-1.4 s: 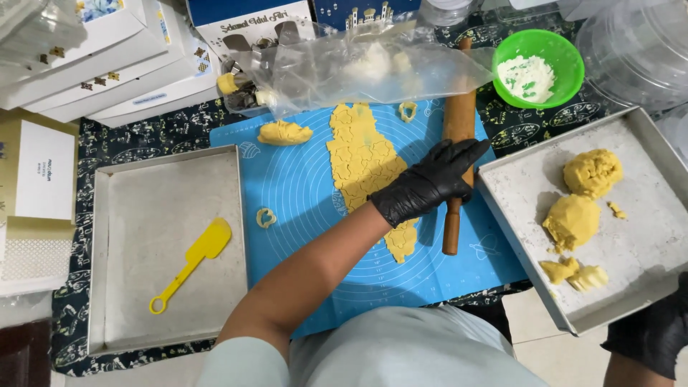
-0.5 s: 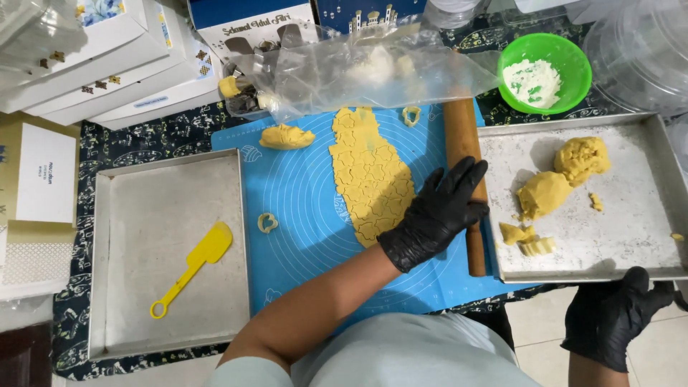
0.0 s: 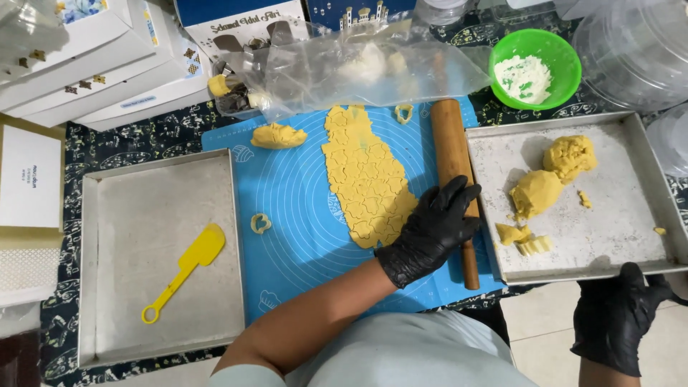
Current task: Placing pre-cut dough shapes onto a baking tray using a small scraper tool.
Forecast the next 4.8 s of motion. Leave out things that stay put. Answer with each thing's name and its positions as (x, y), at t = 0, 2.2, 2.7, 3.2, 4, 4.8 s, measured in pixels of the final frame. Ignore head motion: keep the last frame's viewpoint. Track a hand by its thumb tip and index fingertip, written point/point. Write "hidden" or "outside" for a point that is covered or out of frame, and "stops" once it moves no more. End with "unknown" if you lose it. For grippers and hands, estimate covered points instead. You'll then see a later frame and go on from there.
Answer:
metal tray holding dough balls: (573, 198) (558, 202) stops
clear plastic sheet: (360, 71) hidden (589, 190) (571, 167) stops
oblong lump of dough: (278, 137) (278, 137) (278, 137) (278, 137) (279, 119) (256, 136)
small pale cookie cutter: (260, 224) (260, 224) (260, 224) (251, 226) (267, 195) (267, 195)
left hand: (477, 223)/(477, 190) (482, 153)/(507, 159) (475, 177)/(505, 129) (246, 229)/(236, 201) (243, 191)/(225, 175) (234, 158)/(218, 149)

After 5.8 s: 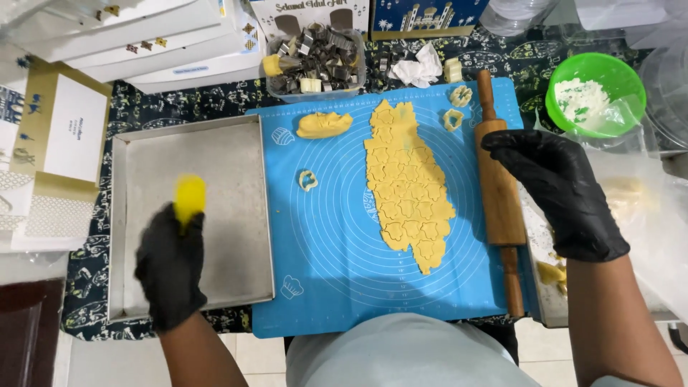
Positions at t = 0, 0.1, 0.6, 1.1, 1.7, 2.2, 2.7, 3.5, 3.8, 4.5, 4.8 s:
yellow plastic spatula: (189, 213) (191, 196) (428, 115) (431, 83) (438, 66) (429, 76) (429, 77) (420, 79) (414, 77) (405, 81) (408, 82)
left hand: (202, 213)/(187, 210) (217, 196)/(203, 186) (396, 144)/(393, 127) (363, 138)/(369, 115) (361, 138)/(368, 121) (361, 138)/(366, 123) (360, 137)/(366, 124) (359, 139)/(363, 125) (359, 138)/(364, 126) (358, 138)/(362, 126) (361, 144)/(367, 114)
right hand: (498, 153)/(488, 139) (488, 160)/(479, 145) (428, 143)/(425, 131) (437, 79)/(433, 66) (452, 69)/(448, 49) (436, 78)/(432, 64) (431, 81)/(429, 69) (424, 79)/(424, 71) (415, 78)/(415, 70) (405, 87)/(402, 78) (411, 81)/(410, 79)

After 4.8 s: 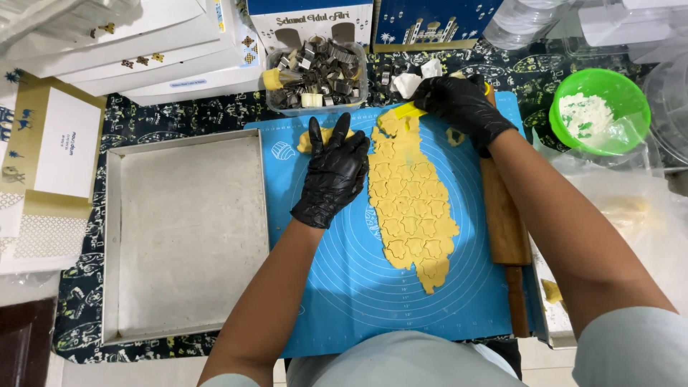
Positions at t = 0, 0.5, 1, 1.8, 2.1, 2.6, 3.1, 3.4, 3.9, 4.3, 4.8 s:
yellow plastic spatula: (419, 106) (428, 103) (421, 146) (425, 143) (433, 138) stops
star-shaped dough cutout: (389, 124) (399, 101) (391, 149) (382, 151) (384, 152) (391, 157) (389, 155) (386, 157) (388, 156) (228, 112) (247, 147)
left hand: (368, 162)/(375, 133) (377, 158)/(376, 137) (385, 156)/(376, 134) (381, 156)/(368, 139) (386, 158)/(378, 141) (394, 166)/(388, 146) (395, 166)/(387, 139) (383, 153)/(385, 135) (382, 153)/(383, 136) (228, 108)/(222, 101) (241, 144)/(232, 135)
right hand: (419, 98)/(417, 95) (428, 100)/(429, 93) (423, 150)/(423, 133) (432, 143)/(432, 126) (441, 140)/(444, 124) (448, 140)/(450, 126) (442, 143)/(443, 132) stops

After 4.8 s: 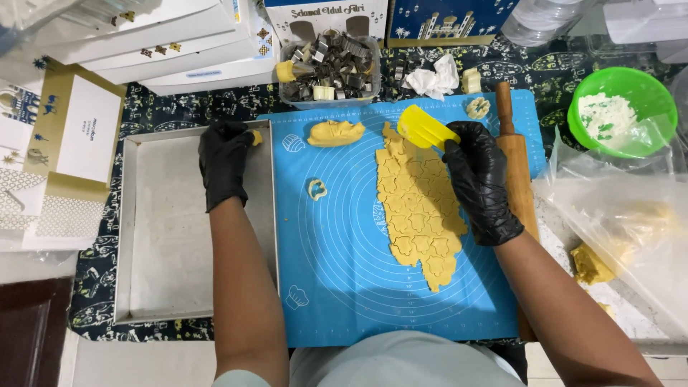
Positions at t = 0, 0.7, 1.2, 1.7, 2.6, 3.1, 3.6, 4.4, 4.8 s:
yellow plastic spatula: (443, 133) (441, 134) (441, 134) (441, 135) (442, 135) (463, 116) (470, 101) (453, 114) (455, 108)
left hand: (250, 135)/(243, 126) (258, 134)/(254, 126) (254, 135)/(256, 127) (247, 136)/(244, 133) (249, 132)/(247, 126) (344, 132)/(348, 120) (371, 150)/(384, 132) (394, 163)/(402, 146) (393, 162)/(395, 156)
right hand: (448, 137)/(449, 127) (447, 140)/(447, 128) (446, 139)/(445, 128) (446, 140)/(446, 129) (446, 140)/(446, 128) (466, 123)/(466, 110) (473, 95)/(472, 93) (460, 113)/(451, 96) (465, 107)/(454, 87)

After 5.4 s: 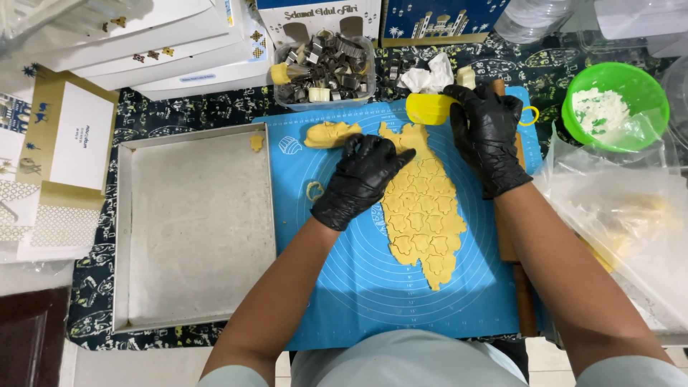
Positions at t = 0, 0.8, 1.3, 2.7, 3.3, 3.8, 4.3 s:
yellow plastic spatula: (448, 109) (466, 111) (457, 120) (441, 134) (438, 128) (426, 132) (424, 131)
flat dough scrap: (413, 138) (413, 138) (413, 138) (412, 137) (408, 129) (396, 137) (395, 143)
left hand: (392, 166)/(402, 156) (368, 149)/(359, 144) (357, 143)/(360, 124) (356, 143)/(359, 125) (365, 145)/(365, 117) (401, 161)/(382, 136) (391, 156)/(390, 140)
right hand: (458, 106)/(450, 87) (469, 106)/(466, 96) (455, 118)/(459, 113) (438, 125)/(442, 113) (437, 116)/(440, 111) (426, 121)/(427, 107) (425, 130)/(430, 113)

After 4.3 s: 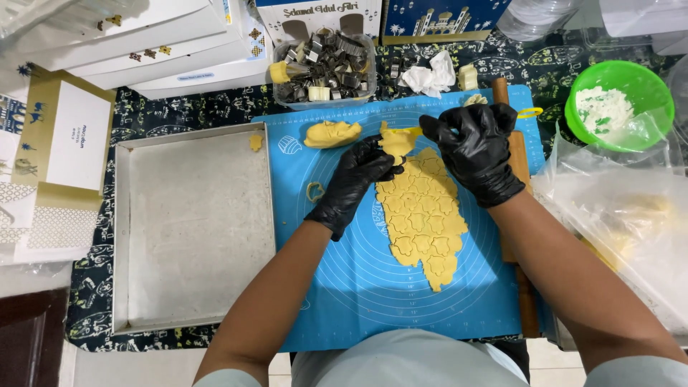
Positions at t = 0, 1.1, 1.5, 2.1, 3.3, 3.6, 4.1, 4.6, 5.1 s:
yellow plastic spatula: (426, 130) (448, 125) (433, 126) (416, 133) (404, 136) stops
flat dough scrap: (397, 143) (356, 164) (354, 168) (354, 168) hidden hidden hidden hidden hidden
small cut dough piece: (390, 139) (390, 139) (390, 139) (387, 140) (377, 132) stops
left hand: (392, 156)/(391, 140) (358, 146)/(357, 140) (342, 138)/(343, 117) (344, 138)/(344, 118) (386, 149)/(365, 119) (386, 151)/(365, 121) (372, 146)/(365, 122) (368, 146)/(361, 119) (374, 148)/(362, 120)
right hand: (427, 130)/(432, 112) (457, 124)/(453, 112) (431, 115)/(429, 110) (412, 125)/(411, 111) (408, 129)/(408, 122) (406, 131)/(406, 125) (406, 131)/(407, 123) stops

